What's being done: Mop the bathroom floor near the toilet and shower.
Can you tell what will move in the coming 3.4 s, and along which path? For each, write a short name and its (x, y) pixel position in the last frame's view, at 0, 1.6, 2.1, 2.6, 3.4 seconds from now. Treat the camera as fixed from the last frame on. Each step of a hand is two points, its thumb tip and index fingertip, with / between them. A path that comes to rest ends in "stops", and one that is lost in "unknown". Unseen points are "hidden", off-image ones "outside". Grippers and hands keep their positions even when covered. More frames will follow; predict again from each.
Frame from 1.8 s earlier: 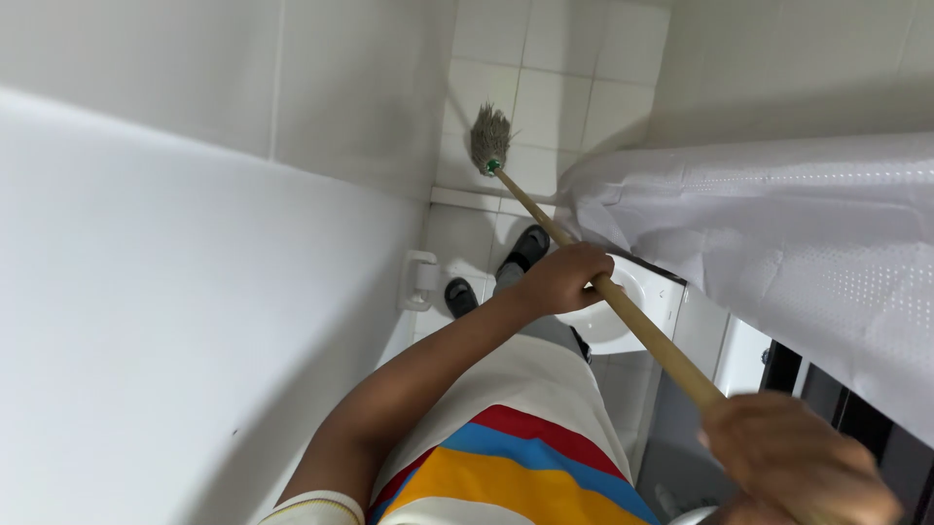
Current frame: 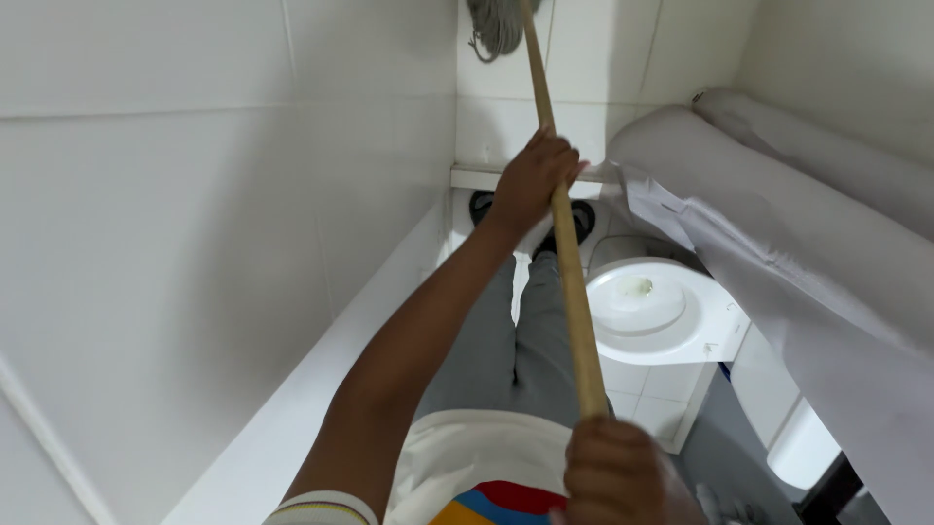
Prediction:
gray string mop with wooden handle: (546, 117) (486, 210) (467, 84) (500, 163) (489, 175)
left hand: (582, 164)/(572, 171) (525, 215)/(516, 246) (515, 120)/(501, 119) (547, 203)/(535, 204) (519, 191)/(514, 184)

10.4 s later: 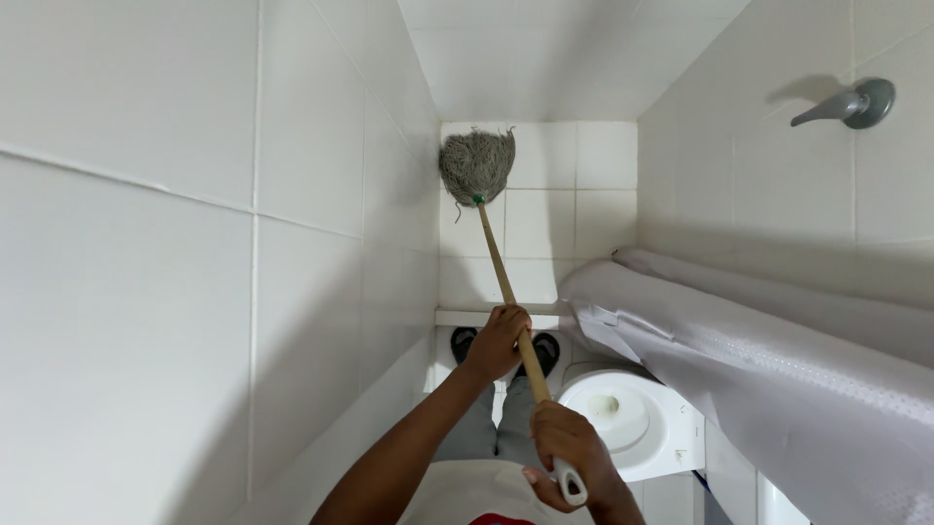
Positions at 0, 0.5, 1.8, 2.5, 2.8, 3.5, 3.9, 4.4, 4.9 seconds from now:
gray string mop with wooden handle: (501, 274) (518, 285) (552, 266) (568, 285) (581, 319) (539, 307) (515, 223) (503, 206) (534, 257)
left hand: (527, 341)/(527, 330) (543, 348)/(544, 337) (594, 287)/(584, 287) (625, 318)/(603, 318) (657, 348)/(630, 349) (603, 350)/(571, 357) (557, 265)/(540, 275) (529, 252)/(521, 253) (587, 304)/(581, 302)
right hand: (524, 468)/(556, 463) (553, 472)/(585, 469) (622, 446)/(656, 449) (674, 461)/(715, 468) (766, 483)/(800, 500) unknown

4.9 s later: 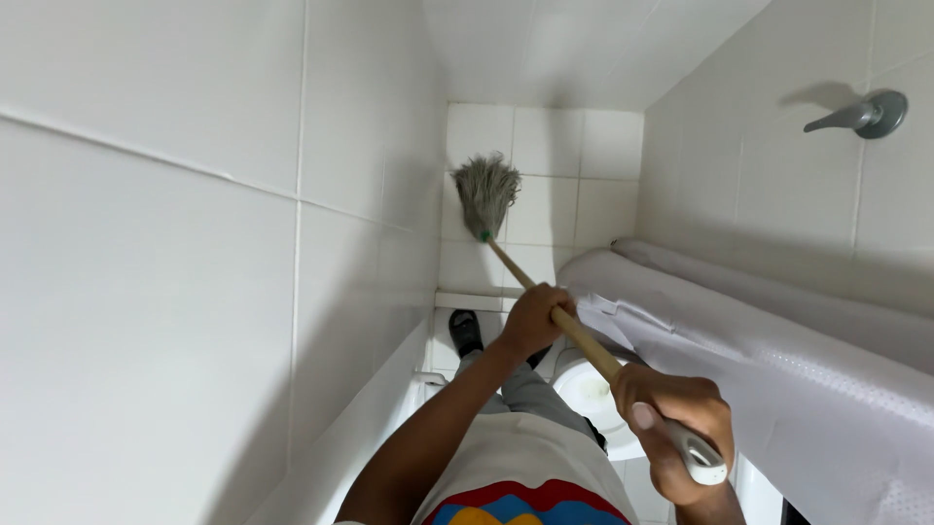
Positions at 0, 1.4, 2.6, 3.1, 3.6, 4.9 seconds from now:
gray string mop with wooden handle: (522, 279) (502, 200) (563, 342) (561, 298) (557, 218) (576, 344)
left hand: (570, 316)/(565, 314) (533, 231)/(521, 232) (592, 389)/(574, 389) (576, 364)/(567, 362) (568, 264)/(563, 250) (602, 396)/(570, 391)
right hand: (636, 409)/(656, 432) (546, 320)/(559, 338) (644, 519)/outside (629, 524)/outside (553, 325)/(558, 335) (611, 507)/(615, 506)

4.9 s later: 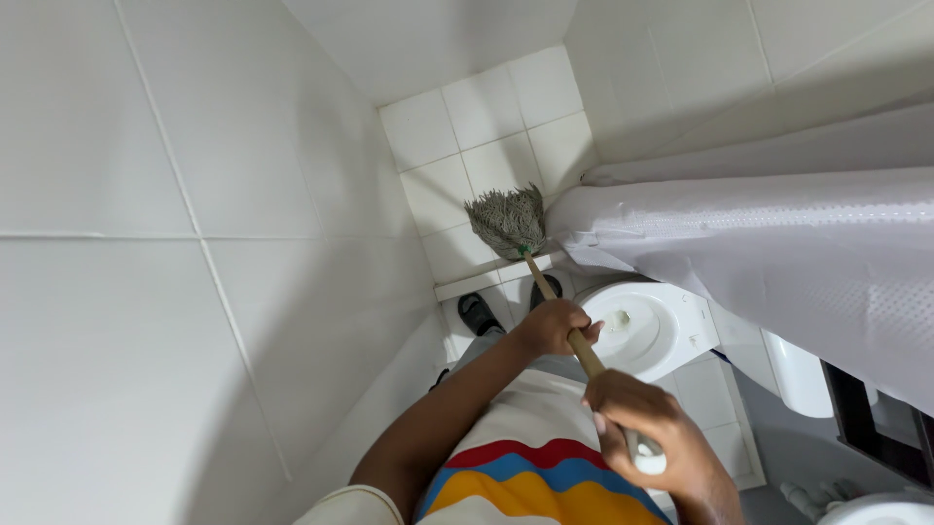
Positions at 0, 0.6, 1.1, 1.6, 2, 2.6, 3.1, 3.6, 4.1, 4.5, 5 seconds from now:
gray string mop with wooden handle: (547, 292) (517, 210) (493, 196) (541, 229) (574, 288) (561, 251) (557, 188) (558, 201) (563, 264) (567, 258) (572, 197)
left hand: (601, 332)/(570, 339) (549, 262)/(539, 263) (512, 263)/(506, 233) (585, 291)/(570, 283) (623, 334)/(594, 334) (590, 317)/(579, 317) (497, 288)/(494, 257) (549, 273)/(531, 225) (607, 299)/(573, 304) (597, 285)/(576, 294) (588, 236)/(577, 236)
right hand: (612, 430)/(614, 428) (566, 350)/(574, 365) (503, 336)/(506, 334) (570, 380)/(585, 383) (620, 417)/(630, 412) (603, 416)/(610, 426) (550, 333)/(559, 328) (546, 304)/(551, 305) (572, 364)/(585, 371) (567, 370)/(579, 370) (554, 328)/(574, 337)

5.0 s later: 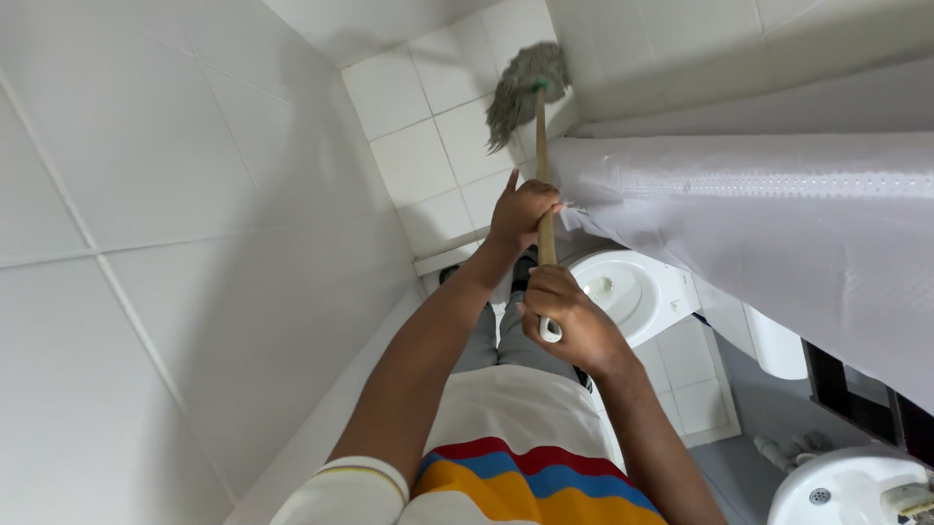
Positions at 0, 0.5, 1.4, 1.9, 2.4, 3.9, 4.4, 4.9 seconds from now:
gray string mop with wooden handle: (541, 168) (531, 145) (526, 270) (506, 288) (459, 188) (482, 319) (473, 289) (426, 312)
left hand: (560, 207)/(550, 208) (535, 211)/(542, 198) (603, 301)/(596, 284) (585, 304)/(559, 319) (510, 214)/(503, 215) (569, 295)/(562, 314) (561, 290)/(546, 323) (508, 288)/(502, 315)
right hand: (521, 309)/(541, 317) (536, 310)/(543, 306) (666, 363)/(679, 369) (619, 491)/(627, 469) (541, 365)/(545, 358) (584, 491)/(627, 473) unknown

